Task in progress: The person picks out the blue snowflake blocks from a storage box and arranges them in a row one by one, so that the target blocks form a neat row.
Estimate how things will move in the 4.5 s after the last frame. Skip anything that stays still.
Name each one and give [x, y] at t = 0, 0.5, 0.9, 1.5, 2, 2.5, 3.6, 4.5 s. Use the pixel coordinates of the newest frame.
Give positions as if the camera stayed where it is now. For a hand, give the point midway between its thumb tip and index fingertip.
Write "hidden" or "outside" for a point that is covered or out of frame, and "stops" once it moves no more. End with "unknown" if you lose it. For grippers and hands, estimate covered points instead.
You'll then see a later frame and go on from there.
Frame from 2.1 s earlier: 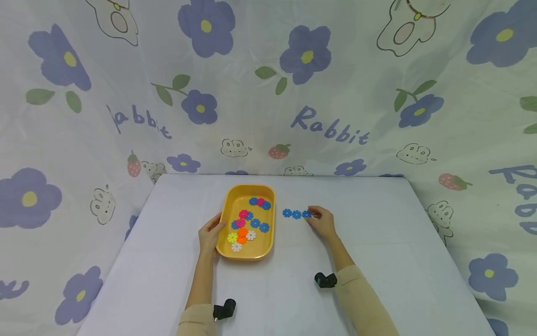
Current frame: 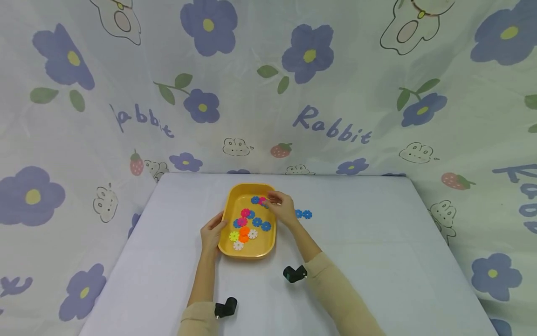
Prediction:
blue snowflake block: [251, 215] [251, 215] [249, 216] [247, 219] [239, 219] [241, 211] [244, 208] [265, 206]
right hand: [261, 199] [243, 207] [243, 217] [239, 221] [235, 220] [235, 210] [237, 208] [257, 207]

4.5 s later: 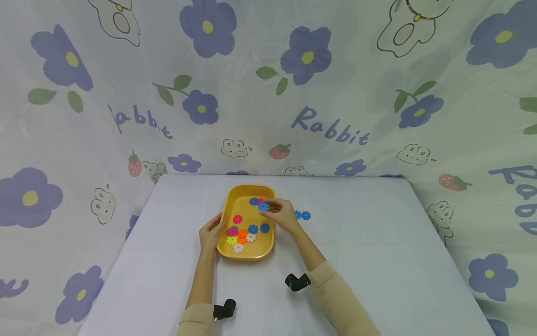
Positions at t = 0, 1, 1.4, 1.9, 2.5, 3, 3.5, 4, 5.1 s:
blue snowflake block: [263, 207] [303, 204] [316, 207] [321, 218] [320, 219] [317, 217] [316, 216] [315, 217] hidden
right hand: [256, 208] [298, 206] [311, 208] [316, 219] [317, 220] [316, 218] [313, 217] [314, 218] [308, 212]

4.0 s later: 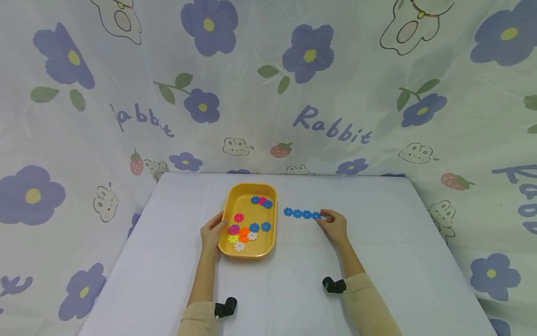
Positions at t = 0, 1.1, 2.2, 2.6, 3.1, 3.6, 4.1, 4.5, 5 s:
blue snowflake block: [255, 200] [255, 200] [255, 200] [255, 200] [255, 200] [255, 200] [248, 213] [248, 213] [244, 217]
pink snowflake block: [263, 201] [263, 201] [263, 201] hidden hidden hidden [255, 200] [255, 202] [247, 210]
right hand: [315, 217] [309, 211] [260, 206] [249, 204] [246, 195] [247, 198] [247, 204] [249, 203] [237, 214]

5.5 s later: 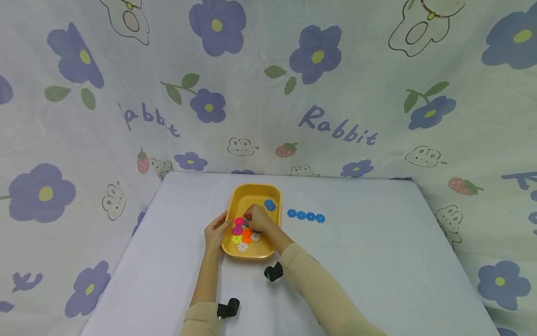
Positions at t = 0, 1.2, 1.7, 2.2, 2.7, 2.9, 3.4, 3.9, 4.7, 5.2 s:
blue snowflake block: [247, 222] hidden [250, 223] [247, 215] [248, 211] [250, 210] [261, 206] [281, 204] [318, 207] [334, 214]
right hand: [239, 222] [238, 220] [242, 225] [238, 218] [239, 211] [242, 211] [252, 207] [273, 204] [312, 208] [328, 215]

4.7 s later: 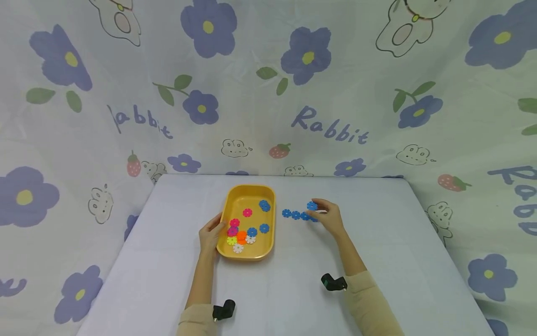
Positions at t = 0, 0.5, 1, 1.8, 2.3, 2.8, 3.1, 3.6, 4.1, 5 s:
blue snowflake block: [312, 206] [328, 213] [328, 218] [325, 218] stops
blue snowflake block: [265, 206] [265, 206] [265, 206] [265, 206] [265, 206] [265, 206] [265, 206] [265, 206] [262, 205] [243, 206]
right hand: [306, 207] [322, 214] [323, 218] [322, 218] [323, 217] [316, 213] [298, 206] [271, 201] [250, 202] [242, 207]

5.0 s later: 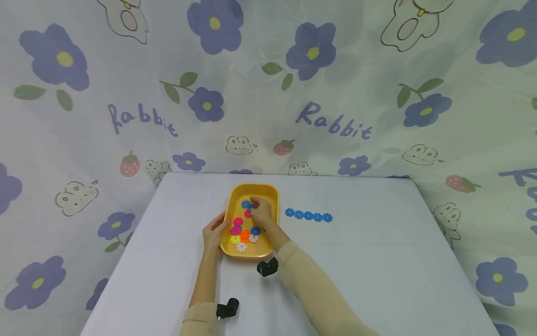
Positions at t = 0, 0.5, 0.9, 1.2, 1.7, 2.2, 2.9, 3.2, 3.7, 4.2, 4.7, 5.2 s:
blue snowflake block: [246, 204] [243, 206] [241, 213] [239, 217] [238, 219] [236, 218] [238, 217] [238, 216] [253, 211] [272, 209] [291, 207] [308, 209]
right hand: [245, 205] [239, 212] [236, 214] [233, 219] [232, 221] [229, 218] [230, 217] [230, 217] [246, 212] [266, 209] [285, 208] [303, 211]

